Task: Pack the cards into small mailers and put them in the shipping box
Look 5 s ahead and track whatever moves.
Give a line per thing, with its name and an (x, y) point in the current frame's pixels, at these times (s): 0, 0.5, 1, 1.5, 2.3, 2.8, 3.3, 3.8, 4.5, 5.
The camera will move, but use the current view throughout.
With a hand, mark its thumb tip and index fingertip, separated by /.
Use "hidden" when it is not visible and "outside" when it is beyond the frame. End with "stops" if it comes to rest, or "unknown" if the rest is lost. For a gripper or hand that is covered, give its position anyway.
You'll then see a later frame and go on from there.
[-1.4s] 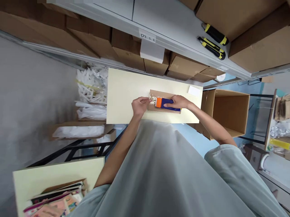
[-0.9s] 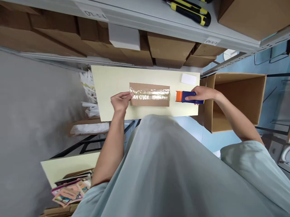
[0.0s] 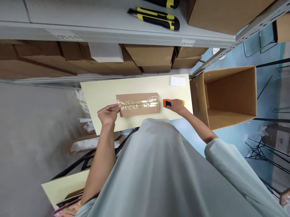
small brown cardboard box: (138, 104) (138, 104) (138, 104) (133, 105) (134, 106) (131, 98) (137, 100) (121, 101) stops
orange and blue tape dispenser: (171, 104) (141, 68) outside outside outside outside outside outside (68, 57) (131, 91)
left hand: (121, 106)/(117, 105) (112, 81)/(111, 65) (85, 47)/(59, 2) (106, 111)/(105, 107) (115, 105)/(112, 104) (108, 107)/(111, 103) (119, 117)/(122, 109) (64, 77)/(65, 66) (49, 108)/(50, 100) (126, 110)/(128, 106)
right hand: (168, 106)/(171, 106) (144, 80)/(143, 69) outside (146, 98)/(151, 87) (148, 101)/(157, 95) (148, 101)/(149, 97) (150, 110)/(154, 104) (83, 46)/(85, 15) (42, 73)/(64, 63) (122, 100)/(127, 96)

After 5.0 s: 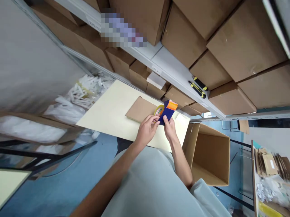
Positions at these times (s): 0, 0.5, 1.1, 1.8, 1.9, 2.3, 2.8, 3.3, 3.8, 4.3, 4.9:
small brown cardboard box: (142, 111) (142, 111) (142, 111) (142, 111) (142, 111) (142, 111) (148, 108) (154, 112) (155, 112) (154, 116) (153, 122)
orange and blue tape dispenser: (166, 112) (170, 130) (170, 141) (171, 132) (171, 131) (168, 132) (164, 134) (170, 140) (176, 118) (153, 136) (168, 140)
left hand: (158, 121)/(160, 119) (165, 132)/(163, 126) (161, 145)/(162, 146) (147, 124)/(146, 126) (147, 123)/(146, 124) (145, 120)/(138, 119) (154, 117)/(149, 113) (154, 121)/(149, 115) (155, 121)/(150, 115) unknown
right hand: (165, 115)/(161, 113) (170, 140)/(171, 133) (172, 150)/(173, 144) (169, 137)/(171, 134) (168, 136)/(171, 133) (165, 137)/(168, 133) (161, 140)/(164, 137) (168, 145)/(171, 143) (175, 123)/(177, 120) (155, 140)/(154, 138) (167, 146)/(168, 143)

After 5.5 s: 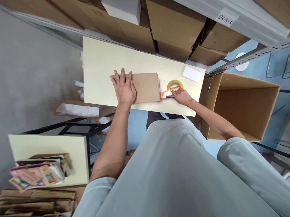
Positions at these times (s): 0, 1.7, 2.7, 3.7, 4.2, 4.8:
small brown cardboard box: (140, 88) (133, 86) (88, 88) (128, 80) (129, 82) (144, 78)
orange and blue tape dispenser: (172, 91) (173, 80) outside hidden outside outside
left hand: (135, 80)/(132, 72) (154, 102)/(156, 104) (105, 0)/outside (144, 99)/(143, 91) (140, 76)/(138, 68) (117, 70)/(125, 73)
right hand: (174, 95)/(173, 92) (168, 85)/(170, 84) outside (146, 94)/(146, 93) (155, 97)/(150, 102) (170, 88)/(172, 85)

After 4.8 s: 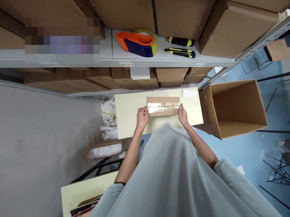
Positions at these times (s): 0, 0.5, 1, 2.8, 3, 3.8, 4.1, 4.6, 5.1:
white adhesive label: (189, 93) (189, 93) (189, 93) (189, 91) (188, 92) (183, 90) (182, 91) (182, 91) (183, 98)
left hand: (146, 107)/(149, 107) (156, 112)/(155, 114) (155, 115)/(152, 109) (186, 94)/(184, 94) (186, 96)/(183, 97) (180, 86)/(179, 91) (178, 87)/(178, 92) (179, 89)/(179, 93) unknown
right hand: (179, 107)/(179, 104) (172, 108)/(177, 107) (177, 113)/(176, 108) unknown

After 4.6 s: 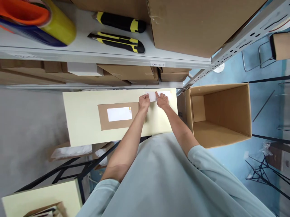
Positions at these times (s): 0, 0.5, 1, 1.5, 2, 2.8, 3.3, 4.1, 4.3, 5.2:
white adhesive label: (151, 96) (147, 108) (140, 126) (101, 140) outside outside outside outside outside outside
right hand: (159, 101)/(156, 92) (159, 100)/(156, 92) (150, 101)/(150, 103) (114, 138)/(125, 135) (60, 149)/(92, 145) (3, 155)/(50, 147) (31, 152)/(67, 135) (36, 163)/(51, 162) (59, 163)/(70, 162) outside/(41, 179)

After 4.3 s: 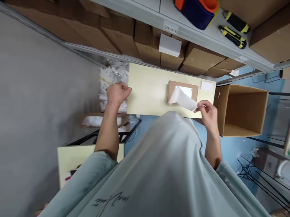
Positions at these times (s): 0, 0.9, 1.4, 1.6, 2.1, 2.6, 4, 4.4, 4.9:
white adhesive label: (184, 99) (187, 102) (188, 104) (199, 102) (196, 95) (192, 92) (193, 99) (184, 91) (182, 91)
white label backing paper: hidden hidden (169, 95) (124, 74) hidden hidden hidden hidden hidden
left hand: (130, 89)/(128, 90) (184, 102)/(184, 98) (169, 97)/(164, 99) (133, 74)/(128, 81) (180, 92)/(178, 95) (193, 92)/(186, 95) (186, 98)/(181, 99) (177, 89)/(175, 89) (175, 89)/(174, 89)
right hand: (197, 104)/(197, 106) (192, 105)/(192, 109) (200, 104)/(200, 109) (204, 106)/(203, 111) (195, 104)/(193, 107) (194, 107)/(193, 108) (204, 99)/(203, 101) (192, 90)/(192, 93) (190, 91)/(190, 93)

